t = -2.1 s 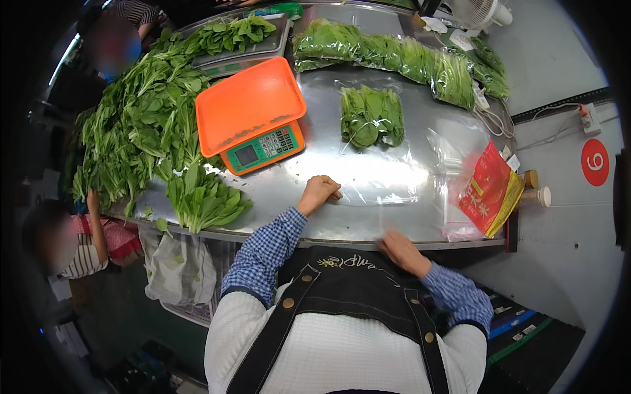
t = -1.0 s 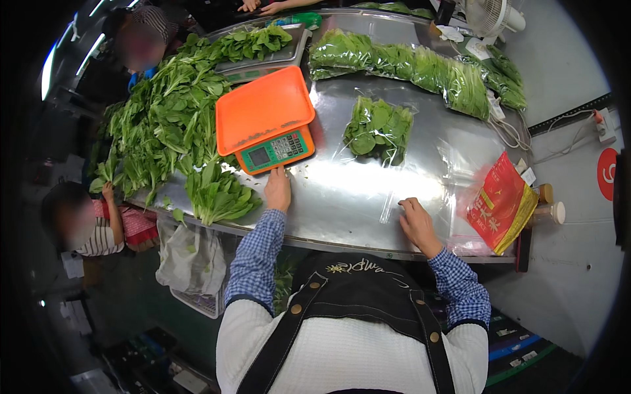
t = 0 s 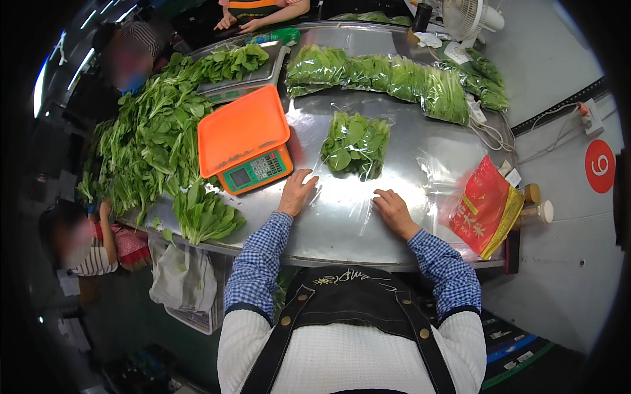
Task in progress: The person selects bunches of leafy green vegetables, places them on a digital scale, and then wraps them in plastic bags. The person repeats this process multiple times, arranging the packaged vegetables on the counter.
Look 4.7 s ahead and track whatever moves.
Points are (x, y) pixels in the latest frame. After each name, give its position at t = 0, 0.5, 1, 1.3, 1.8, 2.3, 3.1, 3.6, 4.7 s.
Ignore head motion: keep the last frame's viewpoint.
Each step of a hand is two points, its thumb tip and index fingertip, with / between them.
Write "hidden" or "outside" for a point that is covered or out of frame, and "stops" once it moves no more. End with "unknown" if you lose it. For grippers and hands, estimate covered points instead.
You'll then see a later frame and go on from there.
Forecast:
clear plastic bag of leafy greens: (355, 146) (356, 146) (358, 170) (358, 170) (357, 169) (359, 165) (366, 179) (376, 195) hidden
left hand: (311, 189)/(315, 178) (311, 187)/(316, 179) (324, 187)/(328, 190) (328, 180)/(331, 182) (324, 145)/(326, 155) (330, 146)/(328, 154) (362, 135)/(357, 139) (343, 193)/(341, 187) (228, 247)/(214, 243)
right hand: (379, 206)/(376, 199) (382, 199)/(380, 194) (402, 200)/(401, 195) (393, 175)/(388, 174) (392, 144)/(383, 143) (386, 142)/(389, 141) (361, 126)/(345, 135) (390, 198)/(403, 182) (452, 181)/(464, 167)

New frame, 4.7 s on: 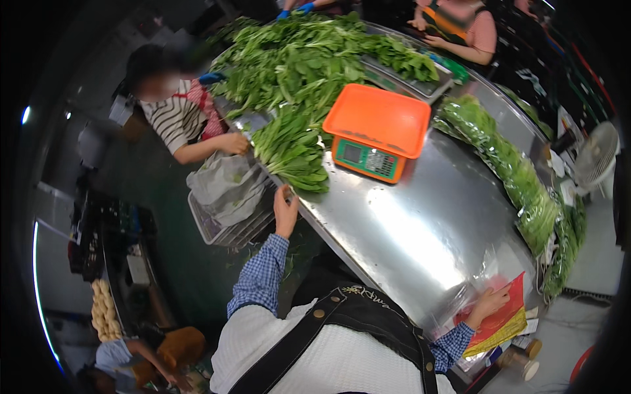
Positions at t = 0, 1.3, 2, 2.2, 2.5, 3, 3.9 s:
large bunch of leafy greens: (292, 153) (300, 153) (299, 150) (299, 151) (300, 146) (303, 147) (359, 191)
left hand: (297, 197)/(287, 186) (282, 162)/(273, 141) (282, 149)/(269, 142) (285, 152)/(269, 146) (285, 154)/(286, 142) (289, 166)/(292, 151) (356, 220)/(350, 201)
right hand: (495, 289)/(510, 286) (301, 189)/(310, 191) (299, 192)/(309, 194) (299, 184)/(310, 182) (296, 171)/(311, 170) (303, 167)/(322, 165) (358, 230)/(390, 222)

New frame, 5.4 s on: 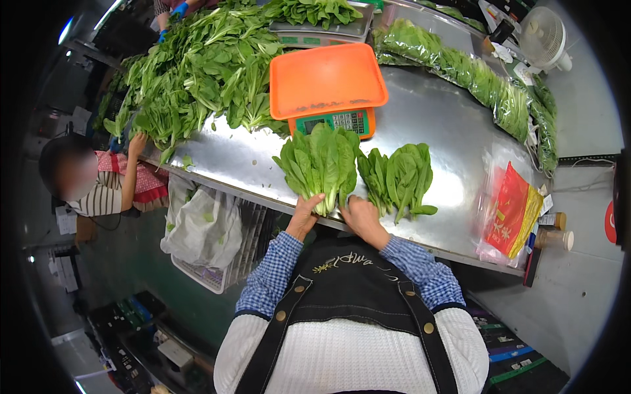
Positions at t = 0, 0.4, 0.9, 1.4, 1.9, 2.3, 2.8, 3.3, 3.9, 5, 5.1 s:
large bunch of leafy greens: (319, 165) (308, 145) (326, 67) (318, 71) stops
small bunch of leafy greens: (397, 179) (397, 179) (397, 179) (397, 179) (397, 179) (398, 176) (401, 175) (407, 175) (411, 177) (405, 173) (406, 174)
left hand: (323, 195)/(318, 181) (318, 191)/(303, 167) (330, 79)/(316, 70) (312, 88)/(269, 81) (309, 88)/(271, 85) (312, 158)/(309, 158) (385, 204)/(373, 187) (380, 199)/(374, 181) (326, 93)/(307, 73) (399, 205)/(394, 188) (396, 204)/(393, 189)
right hand: (342, 208)/(351, 200) (335, 188)/(336, 183) (346, 96)/(358, 95) (340, 94)/(361, 97) (371, 100)/(381, 105) (399, 217)/(406, 220) (394, 216)/(405, 210) (398, 215)/(407, 208) (399, 214)/(407, 208) (399, 203)/(403, 199) (398, 203)/(401, 198)

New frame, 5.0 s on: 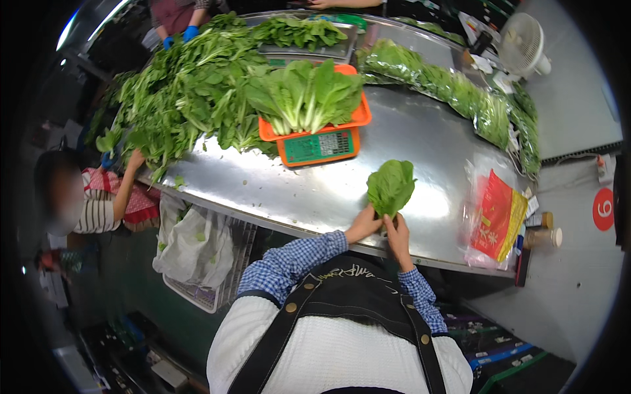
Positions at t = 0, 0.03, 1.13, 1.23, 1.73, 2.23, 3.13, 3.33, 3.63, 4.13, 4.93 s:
small bunch of leafy greens: (390, 188) (391, 189) (312, 171) (290, 174) (248, 184) (223, 172) (224, 180) stops
left hand: (386, 220)/(380, 203) (383, 219)/(379, 205) (319, 206)/(319, 191) (297, 203)/(299, 191) (256, 206)/(253, 195) (236, 173)/(210, 174) (318, 113)/(300, 93) (314, 111)/(296, 97) (311, 111)/(295, 102) (319, 110)/(303, 105) (336, 119)/(315, 95)
right hand: (386, 218)/(389, 214) (385, 218)/(388, 213) (334, 208)/(335, 194) (313, 202)/(312, 192) (288, 191)/(285, 177) (325, 123)/(324, 110) (339, 103)/(338, 100) (356, 115)/(359, 116) (330, 121)/(343, 120) (346, 118)/(352, 111) (341, 114)/(350, 109)

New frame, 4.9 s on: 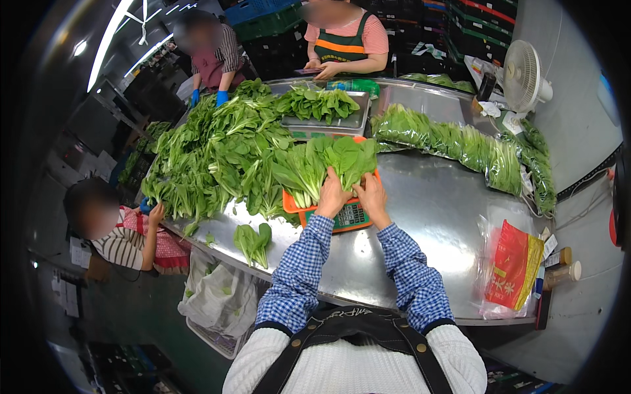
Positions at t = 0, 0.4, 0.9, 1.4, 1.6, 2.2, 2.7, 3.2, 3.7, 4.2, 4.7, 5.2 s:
red and yellow rice bag: (514, 266) (514, 266) (514, 266) (514, 266) (515, 266) (431, 233) (426, 234) (423, 240) (415, 243) (419, 239) stops
left hand: (351, 190)/(331, 168) (351, 183)/(330, 170) (338, 179)/(329, 178) (328, 250)/(322, 250) (323, 272)/(319, 271) (256, 256)/(241, 256) (252, 258)/(245, 255) (262, 223)/(256, 217) (261, 250)/(249, 245) (343, 184)/(331, 173) (334, 187)/(324, 176) (339, 187)/(335, 179)
right hand: (355, 185)/(364, 180) (359, 188)/(365, 182) (360, 185)/(366, 180) (478, 237)/(500, 232) (490, 255)/(504, 253) (408, 238)/(413, 229) (396, 247)/(406, 234) (387, 250)/(391, 238) (378, 220)/(381, 217) (363, 188)/(367, 185) (347, 192)/(355, 188) (356, 185)/(357, 185)

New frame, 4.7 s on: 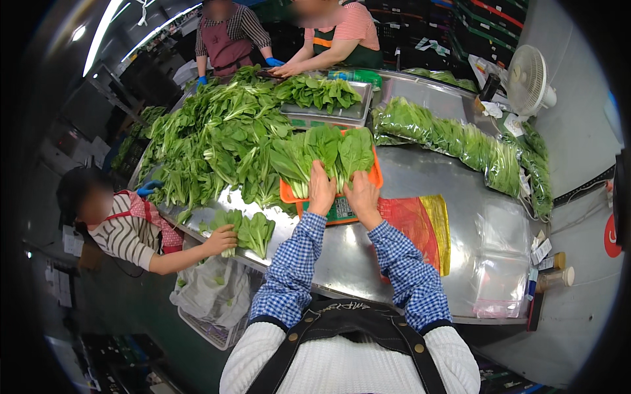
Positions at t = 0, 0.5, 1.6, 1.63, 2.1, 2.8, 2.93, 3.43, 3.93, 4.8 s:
small bunch of leafy greens: (256, 232) (256, 232) (256, 232) (256, 232) (243, 230) (252, 227) (255, 228) (261, 226) (261, 226) (248, 226)
left hand: (332, 178)/(323, 166) (338, 178)/(333, 171) (320, 187)/(322, 185) (315, 189)/(316, 188) (250, 244)/(240, 239) (271, 246)/(269, 245) (267, 246)/(270, 246) (272, 251)/(261, 245) (274, 245)/(265, 246) (318, 164)/(297, 158)
right hand: (345, 184)/(354, 180) (354, 177)/(356, 177) (354, 175)/(360, 175) (355, 176)/(361, 176) (409, 219)/(410, 220) (401, 231)/(403, 230) (400, 232)/(402, 232) (399, 233)/(401, 233) (393, 227)/(395, 225) (330, 160)/(350, 150)

